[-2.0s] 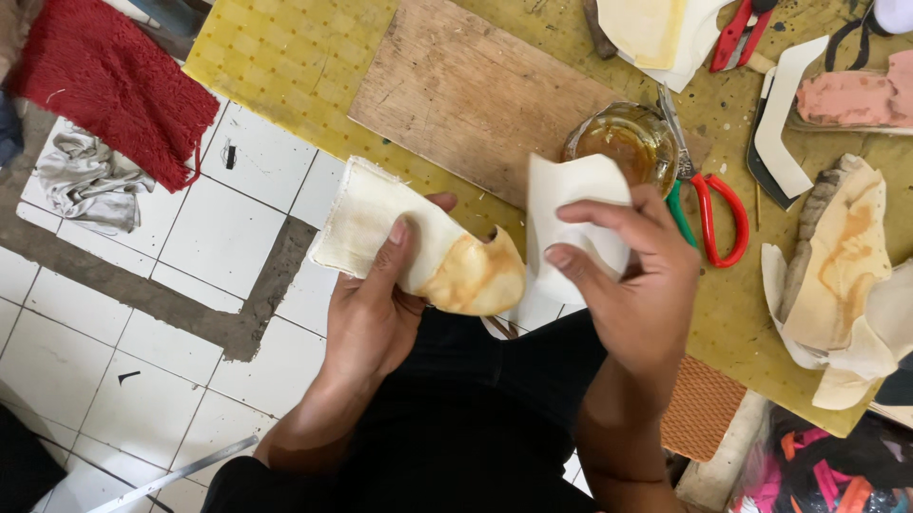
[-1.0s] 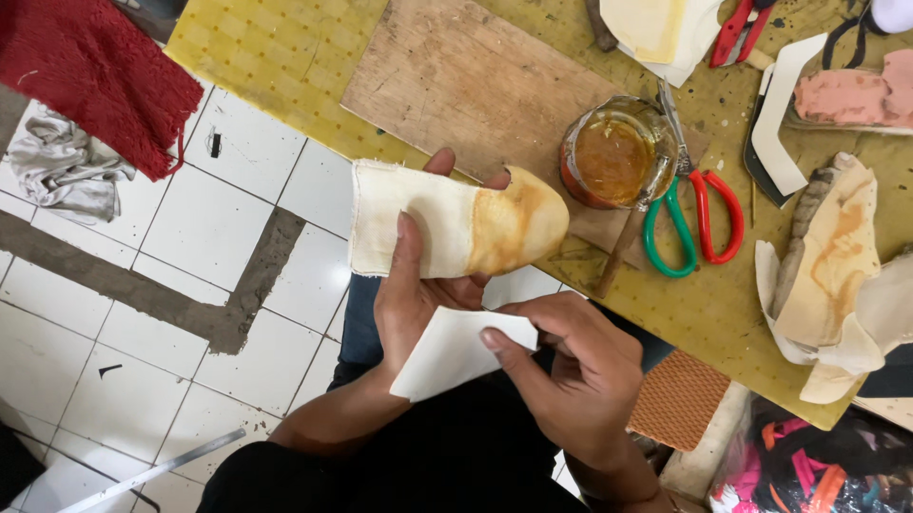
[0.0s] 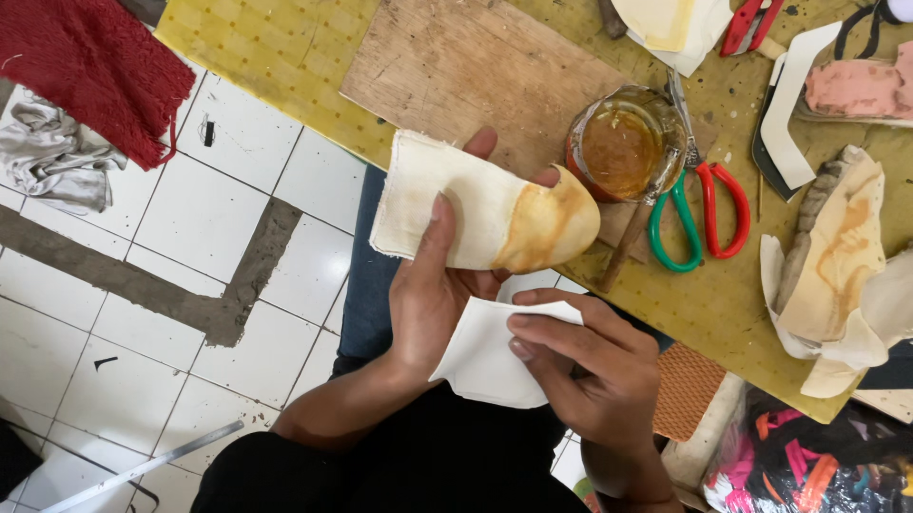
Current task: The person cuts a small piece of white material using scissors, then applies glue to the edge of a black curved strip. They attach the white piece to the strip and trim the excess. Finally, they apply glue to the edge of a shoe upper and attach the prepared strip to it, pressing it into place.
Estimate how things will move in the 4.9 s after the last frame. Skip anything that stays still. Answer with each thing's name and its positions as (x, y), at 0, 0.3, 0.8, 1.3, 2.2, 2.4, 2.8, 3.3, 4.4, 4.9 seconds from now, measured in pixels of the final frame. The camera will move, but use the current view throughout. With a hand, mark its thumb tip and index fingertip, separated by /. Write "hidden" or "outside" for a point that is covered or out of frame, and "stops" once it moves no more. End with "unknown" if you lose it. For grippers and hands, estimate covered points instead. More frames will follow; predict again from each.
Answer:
cream canvas shoe upper with glue-stained toe: (482, 214) (503, 233) (502, 243) (504, 244) (510, 243) (510, 246) (520, 276) (533, 269) (544, 270) (597, 279)
white leather toe cap piece: (499, 352) (542, 337) (566, 342) (599, 329) (590, 315) (590, 314) (601, 313) (603, 311) (611, 325) (608, 333)
left hand: (439, 205)/(487, 148) (468, 229)/(521, 176) (476, 243)/(533, 190) (486, 247)/(551, 195) (497, 249)/(556, 198) (500, 256)/(545, 205) (515, 300)/(564, 225) (525, 289)/(567, 224) (585, 314)/(575, 221) (602, 327)/(626, 205)
right hand: (515, 346)/(517, 335) (560, 325)/(579, 312) (593, 327)/(614, 324) (625, 325)/(657, 302) (611, 308)/(642, 287) (608, 303)/(636, 281) (591, 315)/(643, 294) (590, 296)/(651, 289) (608, 325)/(708, 261) (608, 331)/(621, 329)

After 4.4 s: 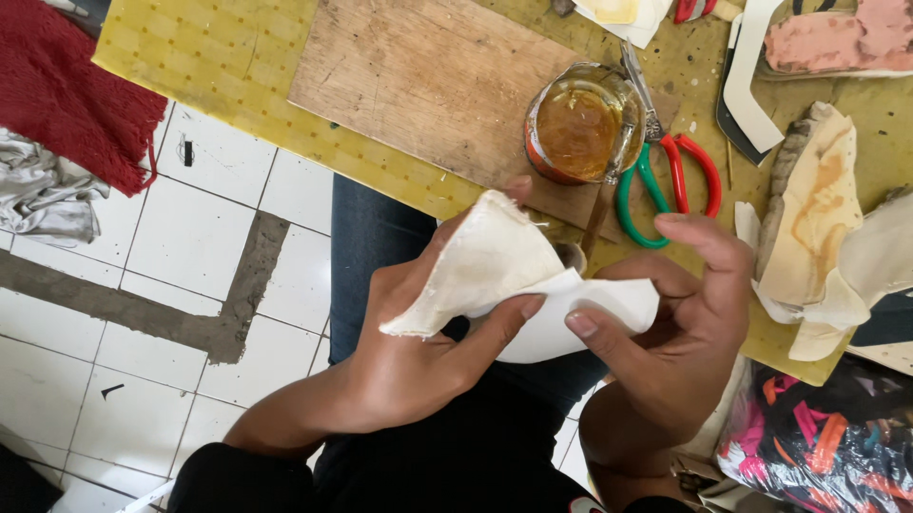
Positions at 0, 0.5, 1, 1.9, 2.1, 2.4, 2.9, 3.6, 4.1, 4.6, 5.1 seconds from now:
cream canvas shoe upper with glue-stained toe: (492, 268) (550, 271) (574, 218) (536, 253) (533, 219) (527, 230) (573, 284) (515, 351) (507, 314) (512, 299) (508, 304)
white leather toe cap piece: (568, 316) (565, 324) (566, 292) (567, 308) (574, 180) (587, 214) (640, 303) (603, 344) (602, 311) (593, 319) (570, 334)
left hand: (538, 308)/(517, 215) (555, 319)/(561, 194) (515, 261)/(525, 145) (561, 301)/(539, 299) (540, 249)/(543, 251) (520, 254)/(527, 244) (563, 338)/(581, 279) (483, 359)/(495, 364) (513, 422)/(489, 319) (515, 330)/(495, 327) (531, 340)/(489, 342)
right hand: (568, 316)/(664, 241) (571, 321)/(584, 318) (622, 279)/(629, 279) (587, 298)/(600, 260) (575, 284)/(612, 294) (604, 273)/(645, 240) (568, 312)/(652, 246) (579, 355)/(606, 357) (588, 329)/(591, 349) (606, 310)/(601, 311) (548, 322)/(554, 323)

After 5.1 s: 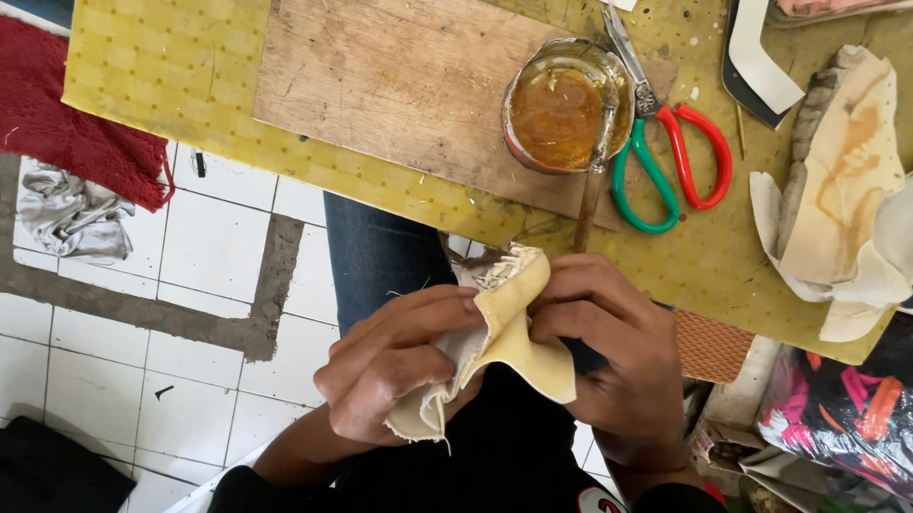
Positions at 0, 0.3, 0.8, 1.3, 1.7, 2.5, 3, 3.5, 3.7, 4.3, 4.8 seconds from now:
cream canvas shoe upper with glue-stained toe: (471, 331) (477, 314) (491, 306) (487, 304) (491, 316) (505, 332) (487, 341) (504, 334) (514, 341) (502, 343) (518, 354)
white leather toe cap piece: (539, 359) (536, 362) (528, 351) (545, 351) (538, 375) (551, 399) (527, 403) (550, 403) (556, 415) (509, 419) (522, 454)
left hand: (491, 374)/(449, 375) (493, 353)/(461, 359) (489, 368)/(473, 357) (486, 378)/(480, 365) (502, 386)/(483, 375) (471, 412)/(453, 406) (475, 406)/(471, 405) (498, 404)/(488, 411) (497, 409)/(489, 415) (490, 378)/(493, 394) (518, 395)/(522, 386)
right hand: (517, 346)/(528, 342) (520, 380)/(523, 371) (516, 361)/(528, 349) (507, 373)/(525, 340) (520, 392)/(532, 348) (645, 447)/(566, 403) (560, 388)/(530, 318) (536, 379)/(536, 354) (550, 388)/(556, 376) (547, 388)/(538, 374) (549, 410)/(552, 400)

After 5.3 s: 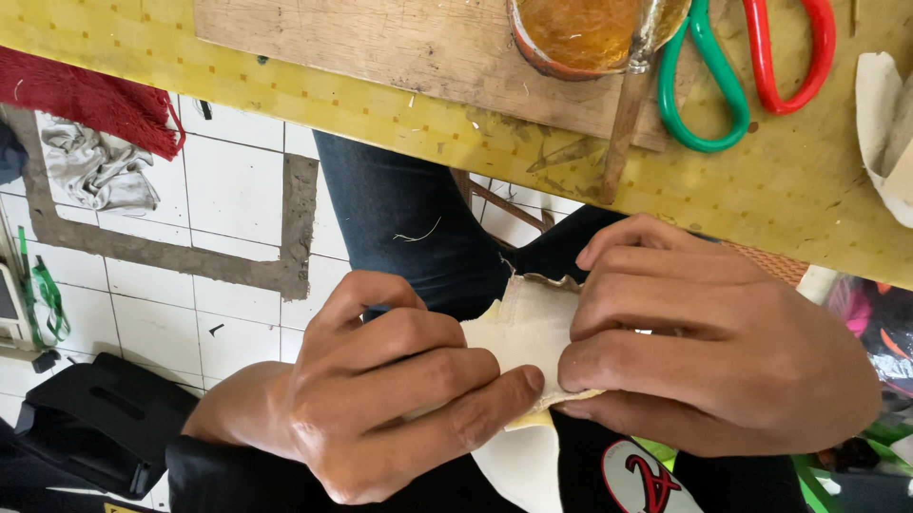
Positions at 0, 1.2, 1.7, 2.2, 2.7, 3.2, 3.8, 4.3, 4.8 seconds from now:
cream canvas shoe upper with glue-stained toe: (521, 339) (527, 330) (523, 330) (525, 326) (527, 312) (515, 301) (473, 230) (467, 205) (456, 304)
white leather toe cap piece: (525, 459) (594, 431) (588, 431) (582, 418) (576, 413) (566, 384) (528, 254) (534, 257) (572, 217)
left hand: (517, 395)/(528, 385) (520, 394)/(538, 379) (520, 388)/(525, 392) (513, 385)/(510, 395) (526, 368)/(526, 374) (517, 370)/(520, 346) (451, 306)/(438, 294) (462, 271)/(431, 245) (428, 228)/(425, 219)
right hand: (570, 393)/(575, 387) (579, 387)/(579, 387) (589, 380)/(580, 394) (569, 377)/(575, 384) (561, 377)/(563, 376) (570, 374)/(559, 321) (538, 272)/(611, 205) (506, 295)/(576, 282) (601, 221)/(593, 195)

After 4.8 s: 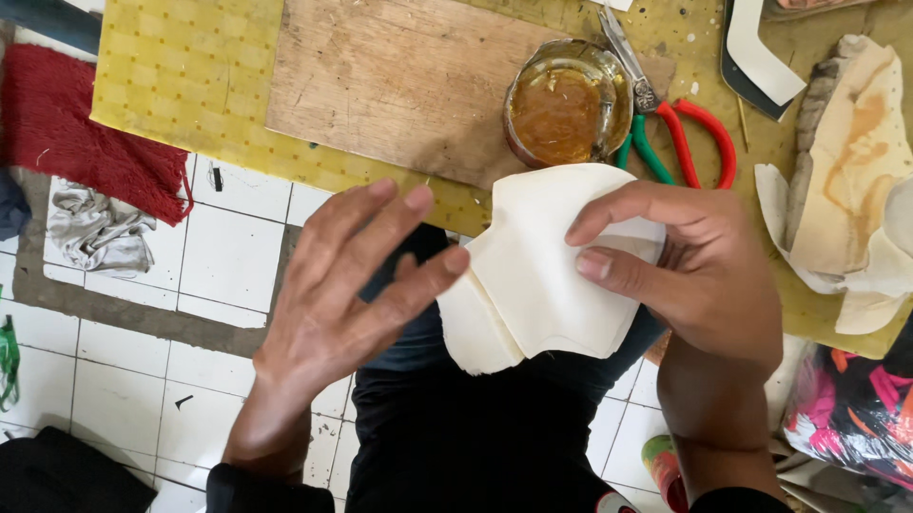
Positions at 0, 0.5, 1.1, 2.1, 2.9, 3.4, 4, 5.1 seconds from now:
cream canvas shoe upper with glue-stained toe: (471, 331) (467, 367) (457, 372) (466, 356) (452, 358) (440, 348) (443, 362) (408, 368)
white leather toe cap piece: (559, 264) (538, 268) (565, 270) (522, 259) (529, 268) (509, 259) (514, 272) (500, 270)
left hand: (448, 273)/(456, 258) (471, 320)/(471, 287) (482, 357)/(488, 323) (521, 362)/(487, 341) (486, 360)/(475, 332) (499, 350)/(464, 339) (504, 366)/(477, 352) (486, 369)/(372, 330)
right hand: (580, 267)/(574, 248) (632, 334)/(582, 215) (545, 336)/(603, 278) (523, 326)/(519, 297) (515, 337)/(551, 341) (517, 344)/(547, 317) (517, 357)/(541, 331) (509, 360)/(526, 327)

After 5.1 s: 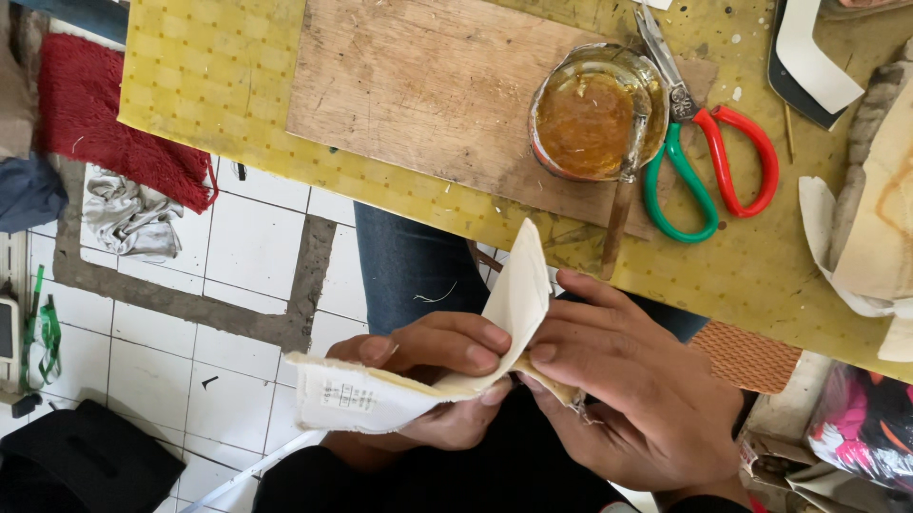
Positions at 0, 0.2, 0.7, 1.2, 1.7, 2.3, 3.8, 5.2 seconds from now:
cream canvas shoe upper with glue-stained toe: (421, 396) (419, 395) (409, 412) (419, 398) (477, 399) (558, 407) hidden hidden
white leather toe cap piece: (519, 296) (512, 296) (515, 311) (520, 303) (622, 288) (513, 325) hidden hidden
left hand: (501, 393)/(385, 361) (511, 401)/(393, 360) (468, 419)/(442, 383) (498, 421)/(450, 363) (381, 368)/(447, 359) (545, 394)/(613, 345) unknown
right hand: (525, 389)/(544, 362) (523, 391)/(546, 365) (535, 406)/(550, 388) (538, 401)/(551, 384) (629, 332)/(643, 363) (581, 360)/(598, 396) unknown

